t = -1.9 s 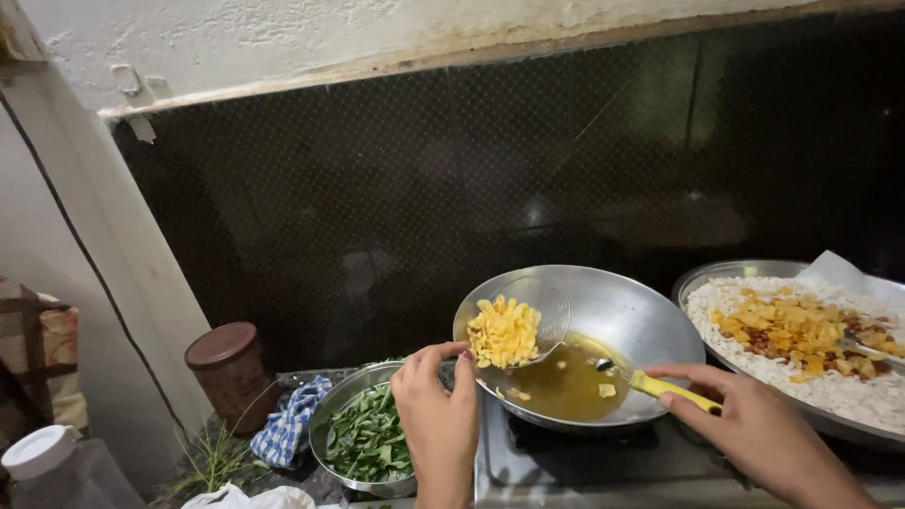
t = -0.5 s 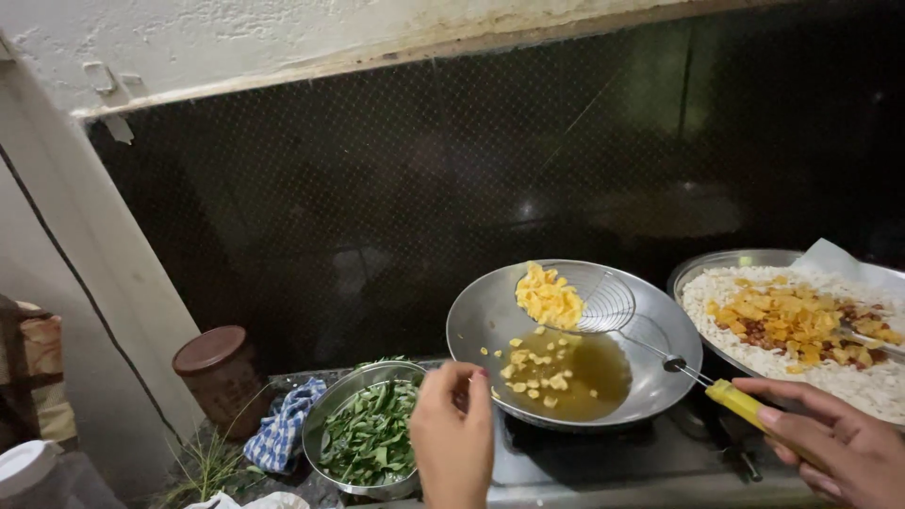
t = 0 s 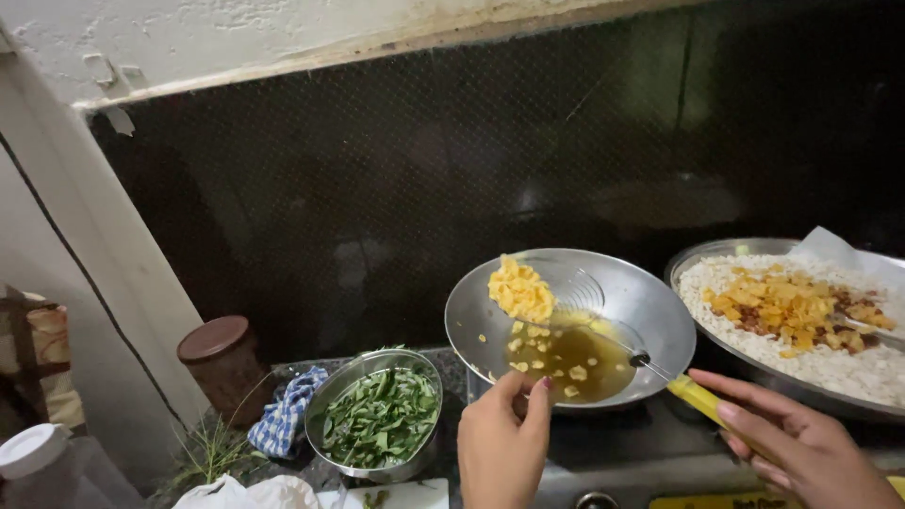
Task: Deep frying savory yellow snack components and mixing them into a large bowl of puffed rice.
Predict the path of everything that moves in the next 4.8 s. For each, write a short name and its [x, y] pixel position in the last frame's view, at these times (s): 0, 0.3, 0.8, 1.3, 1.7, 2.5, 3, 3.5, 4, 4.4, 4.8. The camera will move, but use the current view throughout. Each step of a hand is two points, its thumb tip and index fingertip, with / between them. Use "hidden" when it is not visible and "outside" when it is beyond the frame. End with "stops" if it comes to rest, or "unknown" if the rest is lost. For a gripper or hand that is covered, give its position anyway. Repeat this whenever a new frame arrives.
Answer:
wire skimmer with yellow handle: [633, 355] [636, 343] [640, 348] [638, 358] [640, 363] [626, 362] [607, 346] [590, 380] stops
scoop of fried yellow corn flakes: [520, 290] [526, 280] [526, 281] [523, 290] [523, 294] [526, 284] [535, 256] [522, 305] [526, 290] stops
left hand: [544, 381]/[535, 389] [576, 408]/[569, 421] [611, 452]/[596, 464] [599, 483]/[575, 494] outside [636, 409]/[690, 451] [665, 412]/[677, 410] [644, 432]/[661, 431] [644, 436]/[657, 437] [638, 440]/[656, 442] [651, 453]/[664, 443]
right hand: [726, 408]/[708, 385] [726, 398]/[711, 371] [735, 409]/[712, 377] [728, 420]/[706, 383] [729, 425]/[705, 388] [715, 443]/[696, 404] [676, 449]/[664, 404] [649, 469]/[638, 412] [649, 469]/[637, 405] [643, 476]/[632, 413] [665, 488]/[652, 420]

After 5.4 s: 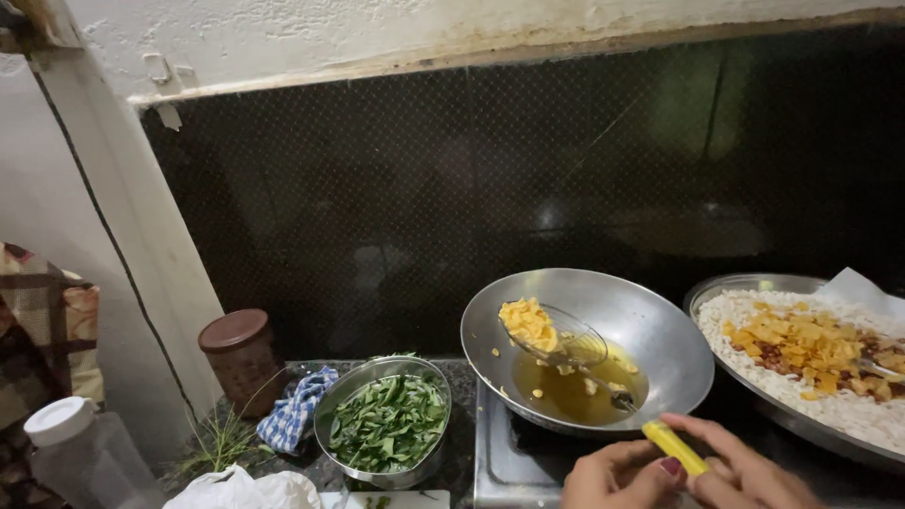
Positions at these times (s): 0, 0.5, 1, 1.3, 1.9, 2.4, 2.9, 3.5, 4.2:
wire skimmer with yellow handle: [618, 397] [611, 415] [607, 432] [632, 422] [653, 392] [639, 437] [663, 449] [691, 436] [673, 406]
scoop of fried yellow corn flakes: [529, 324] [503, 349] [509, 367] [525, 367] [570, 331] [520, 371] [543, 393] [573, 386] [552, 343]
left hand: [668, 470]/[659, 447] [559, 413]/[560, 420] [546, 414]/[549, 421] [543, 415]/[544, 422] [541, 419]/[539, 422] [541, 420]/[541, 424] [518, 365]/[523, 370] [487, 328]/[480, 302] [477, 324]/[469, 302]
right hand: [697, 472]/[678, 426] [710, 483]/[681, 444] [694, 488]/[669, 451] [704, 473]/[674, 436] [713, 440]/[699, 412] [734, 496]/[700, 454] [773, 504]/[733, 466] [804, 484]/[759, 449] [758, 459]/[722, 418]

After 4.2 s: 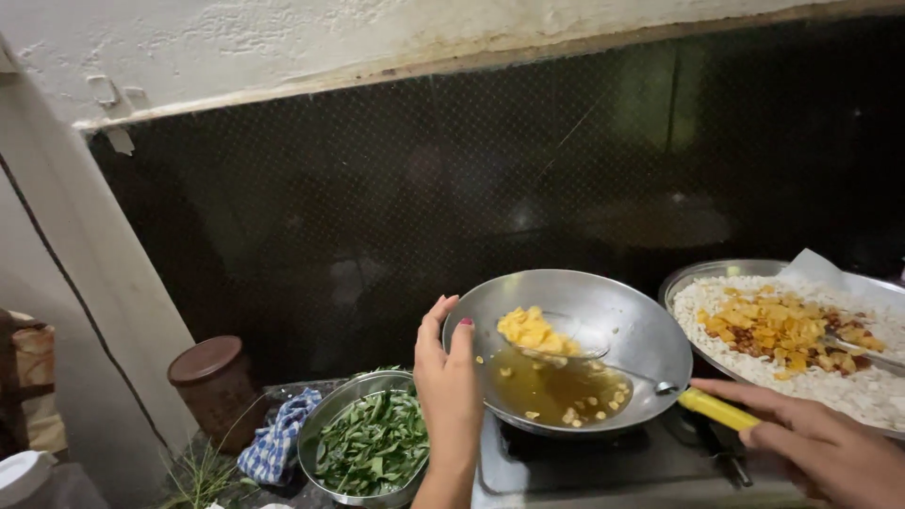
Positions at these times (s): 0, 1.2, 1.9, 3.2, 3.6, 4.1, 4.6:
wire skimmer with yellow handle: [656, 383] [673, 372] [668, 416] [690, 396] [639, 407] [623, 360] [590, 359]
scoop of fried yellow corn flakes: [536, 334] [565, 331] [539, 379] [568, 376] [512, 367] [526, 299] [525, 273]
left hand: [460, 322]/[451, 300] [464, 326]/[457, 304] [460, 329]/[454, 308] [464, 333]/[455, 312] [463, 334]/[456, 313] [518, 350]/[519, 336] [631, 386]/[629, 378]
right hand: [739, 425]/[702, 390] [752, 414]/[715, 383] [771, 454]/[725, 423] [797, 447]/[735, 398] [729, 457]/[693, 417] [676, 418]/[665, 379] [640, 427]/[626, 387]

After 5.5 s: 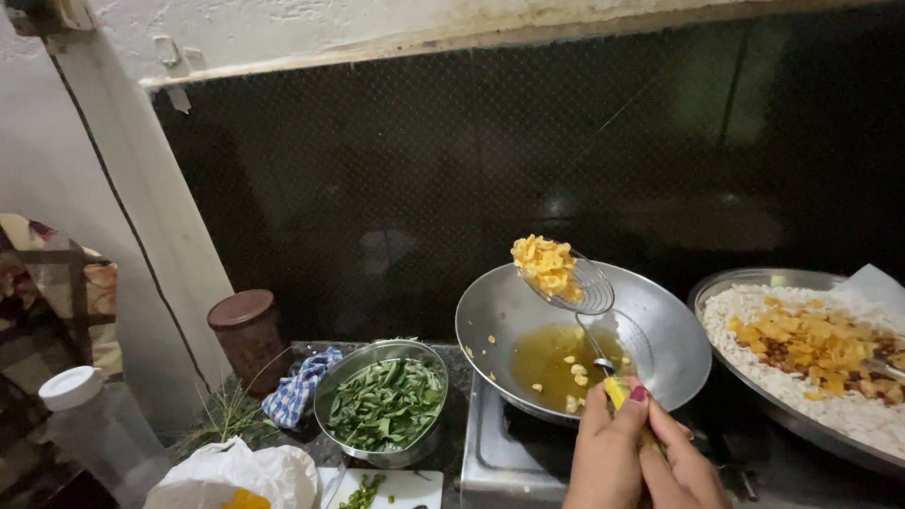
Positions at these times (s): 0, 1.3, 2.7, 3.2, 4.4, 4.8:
wire skimmer with yellow handle: [601, 361] [606, 393] [615, 405] [613, 403] [608, 411] [607, 406]
scoop of fried yellow corn flakes: [546, 266] [549, 294] [560, 300] [560, 300] [557, 305] [556, 306]
left hand: [637, 397]/[636, 384] [643, 439]/[641, 426] [652, 462]/[665, 454] [652, 462]/[666, 460] [648, 475]/[658, 471] [649, 464]/[660, 476]
right hand: [641, 441]/[637, 394] [650, 502]/[640, 425] outside/[635, 457] outside/[634, 465] outside/[629, 476] outside/[628, 469]

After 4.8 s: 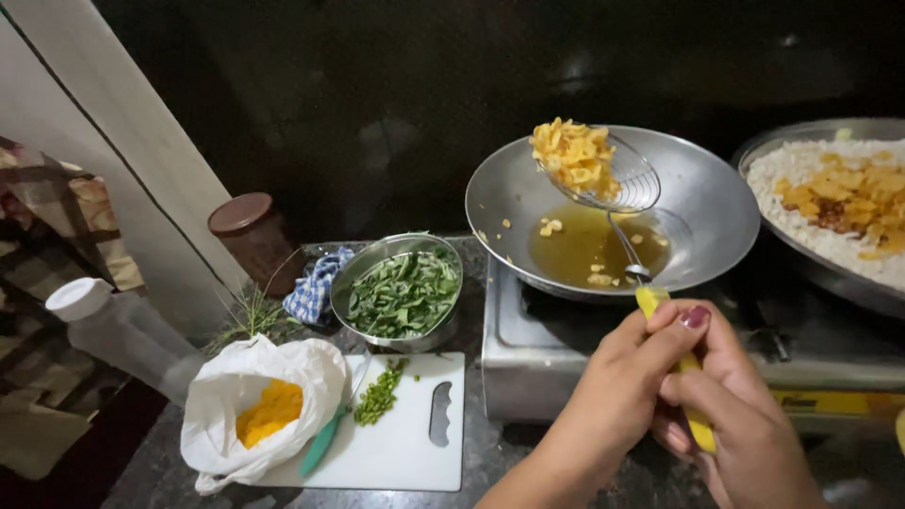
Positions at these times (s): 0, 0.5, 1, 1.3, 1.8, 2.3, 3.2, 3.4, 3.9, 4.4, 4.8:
wire skimmer with yellow handle: [635, 266] [635, 260] [629, 263] [630, 275] [622, 279] [615, 289] stops
scoop of fried yellow corn flakes: [574, 157] [574, 150] [569, 155] [570, 164] [565, 174] [558, 184] [562, 180] [563, 181] [560, 183] [559, 178] [557, 189]
left hand: [686, 318]/[697, 332] [688, 311]/[698, 329] [680, 314]/[692, 328] [680, 325]/[690, 331] [668, 326]/[675, 333] [662, 335]/[672, 335] [664, 337]/[680, 333] [664, 336]/[678, 330] stops
right hand: [672, 382]/[657, 330] [666, 373]/[654, 328] [665, 376]/[651, 329] [662, 393]/[652, 342] [658, 398]/[648, 340] [656, 405]/[644, 346] [653, 397]/[641, 337] [654, 397]/[642, 337] [656, 397]/[642, 334] [657, 399]/[647, 340] [655, 399]/[645, 342]

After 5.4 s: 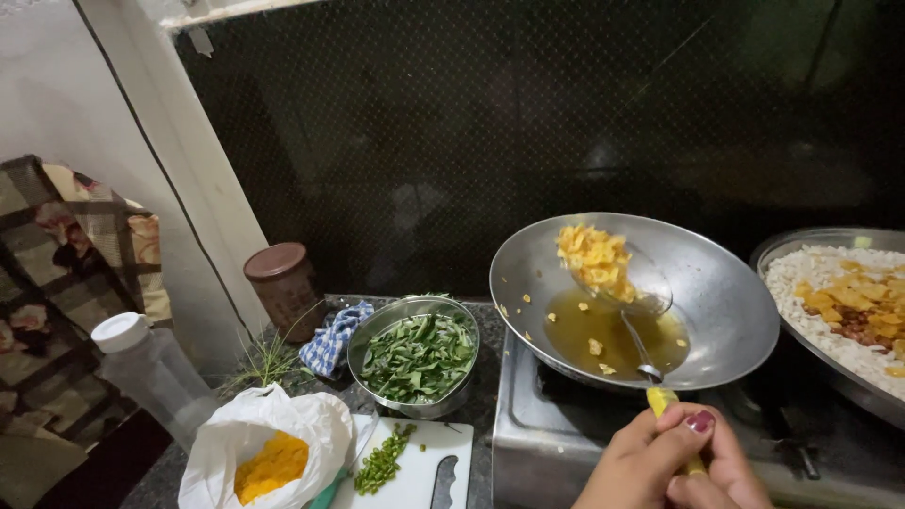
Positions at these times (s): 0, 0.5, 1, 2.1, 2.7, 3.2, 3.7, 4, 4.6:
wire skimmer with yellow handle: [646, 368] [653, 362] [651, 362] [644, 364] [646, 363] [640, 380] stops
scoop of fried yellow corn flakes: [595, 262] [598, 252] [600, 251] [592, 260] [594, 258] [588, 281] [594, 271] stops
left hand: [697, 425]/[711, 421] [701, 424]/[714, 419] [704, 422]/[711, 419] [696, 423]/[707, 416] [695, 421]/[709, 417] [681, 428]/[699, 431] stops
right hand: [685, 492]/[678, 430] [687, 488]/[673, 420] [690, 490]/[678, 426] [685, 487]/[668, 418] [684, 489]/[669, 425] [667, 487]/[656, 427] [665, 494]/[659, 436] stops

